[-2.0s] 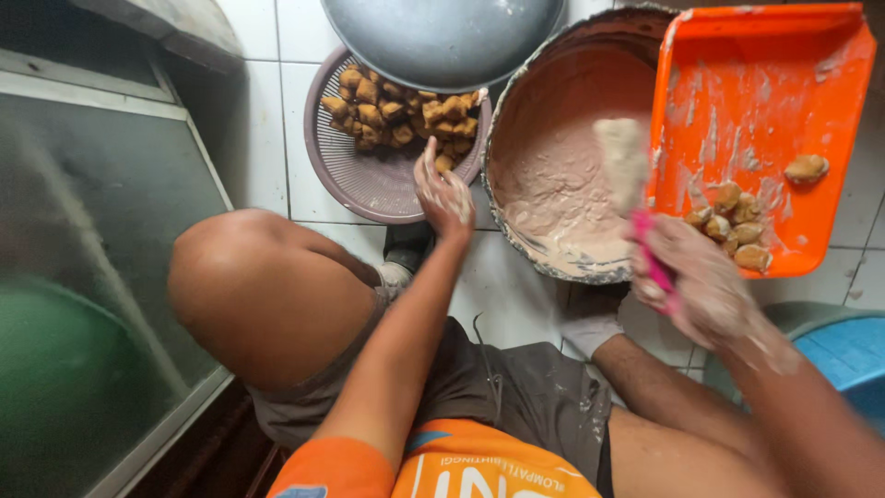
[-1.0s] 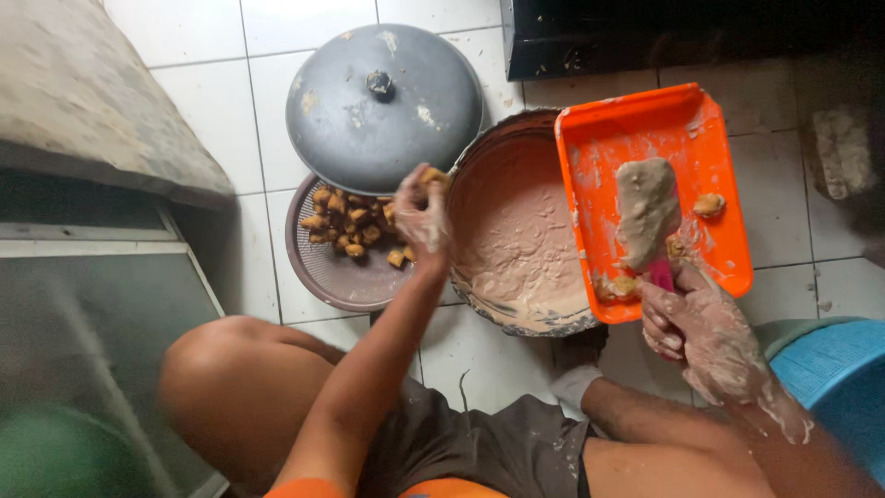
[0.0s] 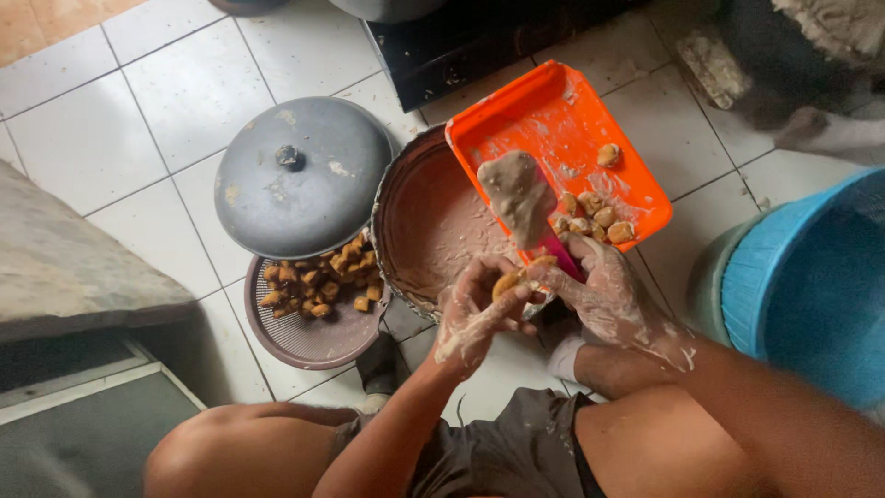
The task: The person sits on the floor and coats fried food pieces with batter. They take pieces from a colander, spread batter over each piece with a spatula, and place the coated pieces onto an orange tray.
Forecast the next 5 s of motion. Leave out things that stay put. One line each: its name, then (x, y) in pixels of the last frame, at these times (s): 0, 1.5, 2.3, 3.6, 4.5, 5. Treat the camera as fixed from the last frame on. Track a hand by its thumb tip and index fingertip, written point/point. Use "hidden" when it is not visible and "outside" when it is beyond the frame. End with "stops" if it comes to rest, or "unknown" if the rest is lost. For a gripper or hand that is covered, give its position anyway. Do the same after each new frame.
pink spatula: (534, 230) (539, 232) (629, 189) (462, 310) (557, 258) (539, 228)
golden fried food piece: (519, 281) (448, 251) (586, 210) hidden hidden hidden
left hand: (516, 290)/(514, 276) (464, 266)/(443, 236) (599, 268)/(597, 216) (443, 337)/(436, 322) (353, 284)/(336, 281) (520, 293)/(507, 265)
right hand: (533, 272)/(538, 242) (569, 254)/(572, 229) (642, 233)/(630, 235) (473, 315)/(467, 312) (576, 284)/(572, 275) (525, 285)/(531, 258)

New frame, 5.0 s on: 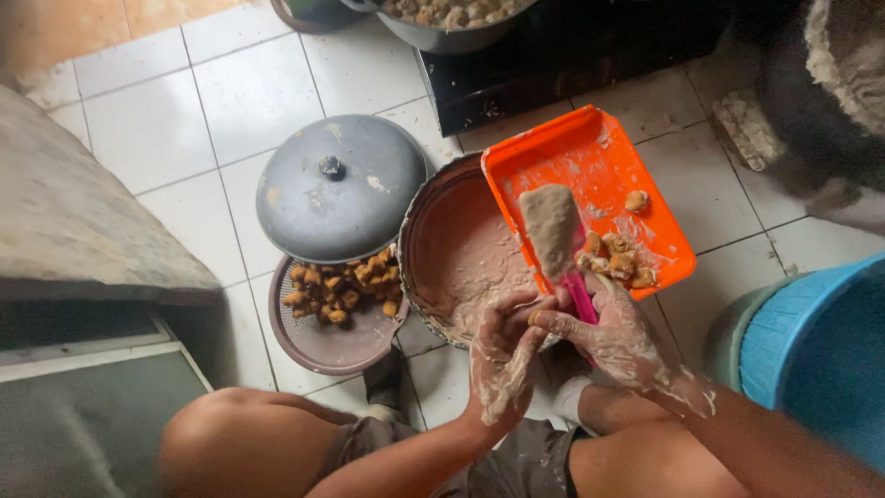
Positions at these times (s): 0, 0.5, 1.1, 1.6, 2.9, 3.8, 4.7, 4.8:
pink spatula: (564, 266) (559, 272) (545, 298) (537, 293) (685, 267) (469, 306) (523, 269) (568, 271)
golden fried food piece: (532, 317) (536, 324) (468, 274) (481, 307) (593, 256) hidden hidden hidden
left hand: (538, 325)/(529, 296) (544, 336)/(537, 309) (472, 283)/(470, 280) (486, 323)/(486, 271) (606, 304)/(578, 263) (443, 337)/(439, 330) (394, 305)/(373, 294) (379, 296)/(355, 281)
right hand: (544, 318)/(552, 293) (541, 333)/(551, 310) (559, 318)/(547, 332) (556, 308)/(555, 293) (695, 303)/(667, 312) (475, 317)/(464, 307) (539, 276)/(535, 280) (592, 287)/(586, 293)

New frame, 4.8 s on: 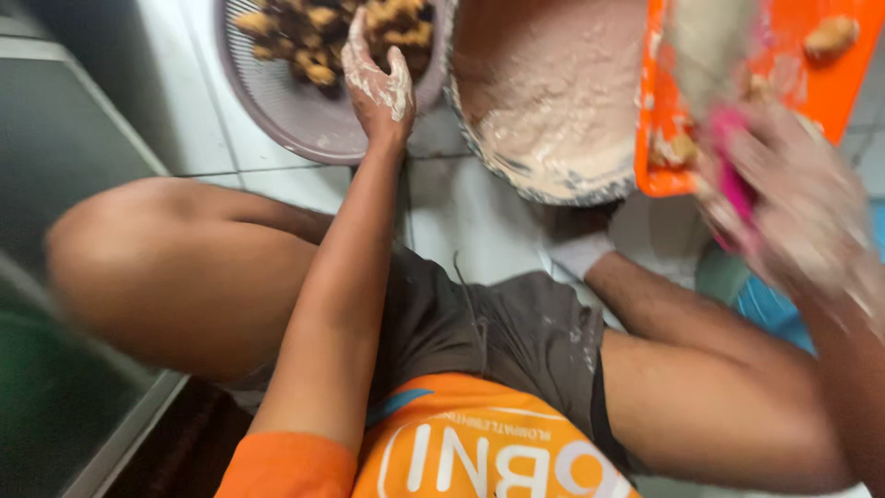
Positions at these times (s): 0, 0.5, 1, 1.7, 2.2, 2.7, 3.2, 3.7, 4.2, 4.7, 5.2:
pink spatula: (722, 108) (774, 162) (797, 133) (791, 89) (735, 106) (757, 58) (701, 57) (842, 5) (800, 59) (754, 48) (806, 40)
golden fried food piece: hidden hidden hidden (716, 155) (686, 174) (664, 144) (644, 118) (743, 54) (699, 38) (740, 30) (712, 3)
left hand: (394, 49)/(361, 11) (424, 84)/(400, 55) (382, 40)/(367, 34) (726, 175)/(719, 167) (669, 162)/(655, 193) (717, 135)/(693, 102) (648, 162)/(628, 101) (737, 42)/(739, 57) (710, 40)/(685, 38) (734, 32)/outside (727, 56)/outside
right hand: (747, 144)/(725, 148) (781, 210)/(766, 192) (792, 184)/(777, 164) (705, 186)/(729, 143) (677, 194)/(702, 144) (678, 131)/(738, 67) (663, 89)/(686, 59) (779, 85)/(768, 78) (803, 93)/(747, 104) (767, 90)/(753, 73) (833, 99)/(871, 72)

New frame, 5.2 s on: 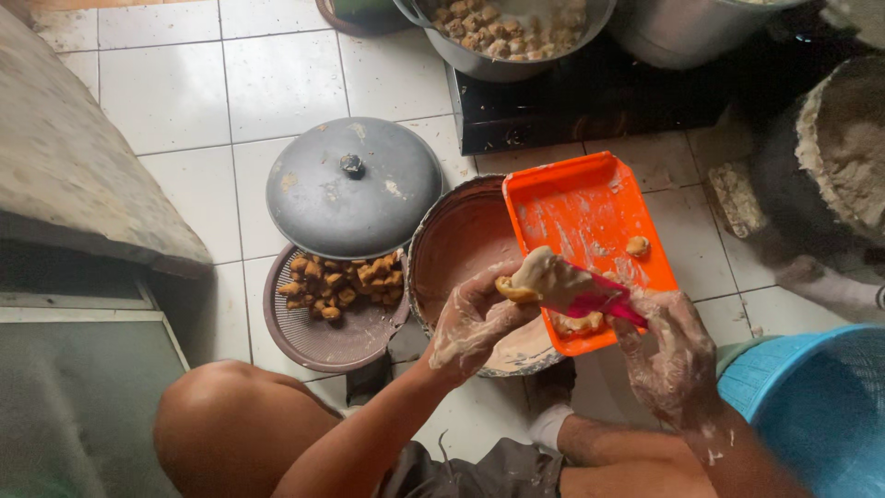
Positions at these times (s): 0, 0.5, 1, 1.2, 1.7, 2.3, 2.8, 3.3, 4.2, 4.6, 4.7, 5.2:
pink spatula: (588, 293) (605, 301) (634, 302) (718, 295) (669, 292) (482, 332) (463, 353) (568, 313) (612, 312) (595, 312) (595, 313) (610, 314)
golden fried food piece: (517, 288) (496, 289) (499, 302) (507, 299) hidden hidden hidden hidden hidden hidden hidden hidden
golden fried food piece: hidden hidden hidden hidden hidden hidden hidden (299, 266) (565, 352) (567, 338) (560, 346) (570, 348)
left hand: (531, 312)/(535, 266) (513, 294)/(499, 270) (515, 312)/(493, 264) (516, 311)/(507, 279) (572, 280)/(563, 236) (355, 317)/(324, 307) (324, 282)/(295, 265) (310, 264)/(298, 265) (555, 372)/(552, 334) (551, 343)/(557, 341) (551, 348)/(553, 341) (556, 365)/(553, 347)
right hand: (617, 321)/(630, 304) (625, 330)/(636, 311) (656, 332)/(630, 331) (733, 328)/(695, 332) (694, 316)/(650, 323) (497, 340)/(500, 331) (477, 356)/(473, 351) (584, 336)/(579, 338) (564, 370)/(579, 341) (556, 374)/(572, 339) (549, 381)/(573, 339) (563, 365)/(581, 336)

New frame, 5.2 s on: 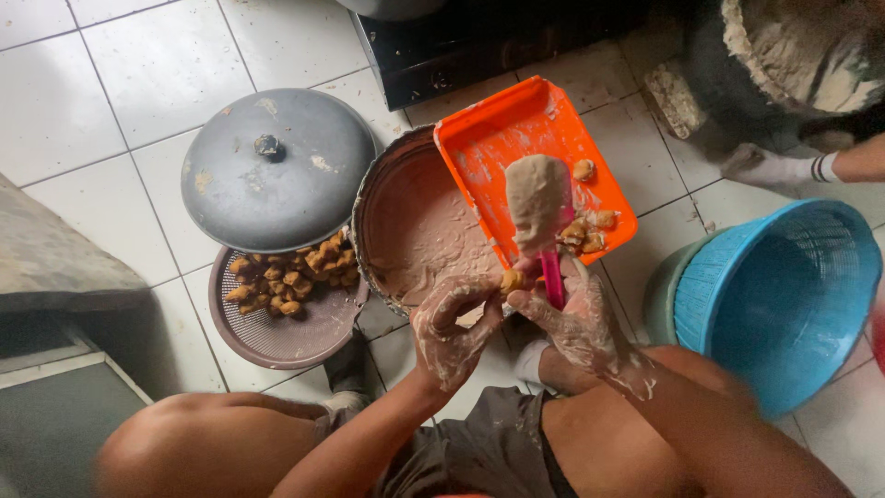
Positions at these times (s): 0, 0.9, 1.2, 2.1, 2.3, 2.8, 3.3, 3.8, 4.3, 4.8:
pink spatula: (546, 238) (560, 238) (562, 236) (544, 245) (545, 238) (538, 247) (587, 219) (524, 245) (442, 290) (460, 298)
golden fried food piece: (513, 281) (516, 300) (511, 288) (474, 257) (448, 249) (444, 268) (513, 280) hidden hidden hidden
left hand: (501, 300)/(494, 283) (489, 291)/(509, 280) (500, 288)/(502, 286) (478, 284)/(473, 235) (462, 272)/(451, 237) (453, 280)/(440, 252) (522, 287)/(512, 270) (363, 255)/(351, 241) (313, 300)/(280, 299) (313, 285)/(268, 278)
right hand: (510, 299)/(523, 266) (545, 300)/(540, 277) (540, 294)/(545, 269) (564, 267)/(574, 241) (574, 262)/(583, 237) (562, 269)/(562, 251) (611, 261)/(591, 248) (554, 274)/(539, 280) (457, 308)/(465, 300) (488, 308)/(481, 309)

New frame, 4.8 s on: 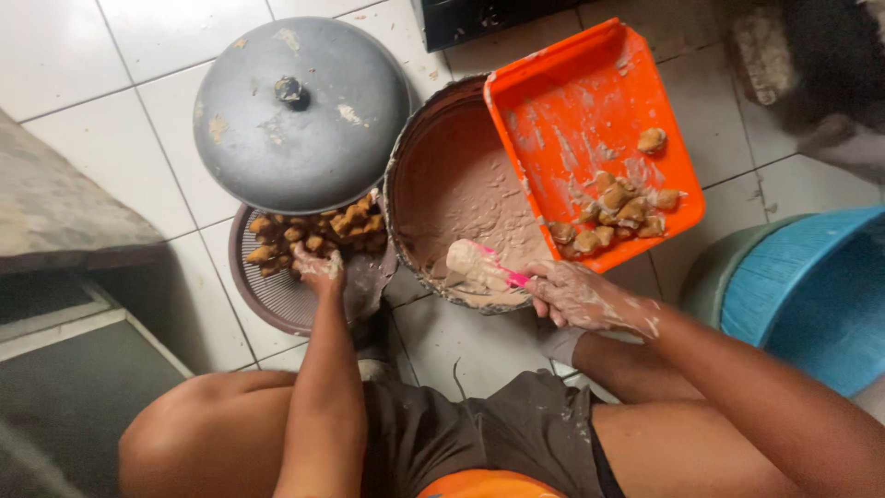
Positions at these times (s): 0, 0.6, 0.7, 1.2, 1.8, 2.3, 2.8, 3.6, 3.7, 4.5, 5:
pink spatula: (501, 274) (600, 252) (595, 252) (617, 226) (610, 241) (612, 227) (564, 272) (584, 261) (593, 255) (659, 247) (773, 266)
golden fried food piece: hidden hidden hidden (516, 228) (568, 291) (571, 274) (548, 278) (501, 288) (512, 295) (489, 240) (564, 235)
left hand: (339, 242)/(292, 232) (391, 260)/(377, 246) (382, 253)/(367, 242) (508, 248)/(505, 206) (568, 298)/(567, 258) (554, 286)/(553, 278) (497, 255)/(495, 248) (506, 301)/(505, 232) (510, 314)/(509, 233) (504, 269)/(480, 230) (582, 238)/(547, 198)
right hand: (532, 288)/(523, 287) (628, 286)/(609, 275) (619, 286)/(604, 275) (593, 282)/(595, 264) (584, 309)/(594, 272) (585, 293)/(588, 268) (602, 290)/(561, 306) (619, 287)/(627, 252) (626, 281)/(634, 249) (682, 283)/(688, 263) (783, 298)/(741, 282)

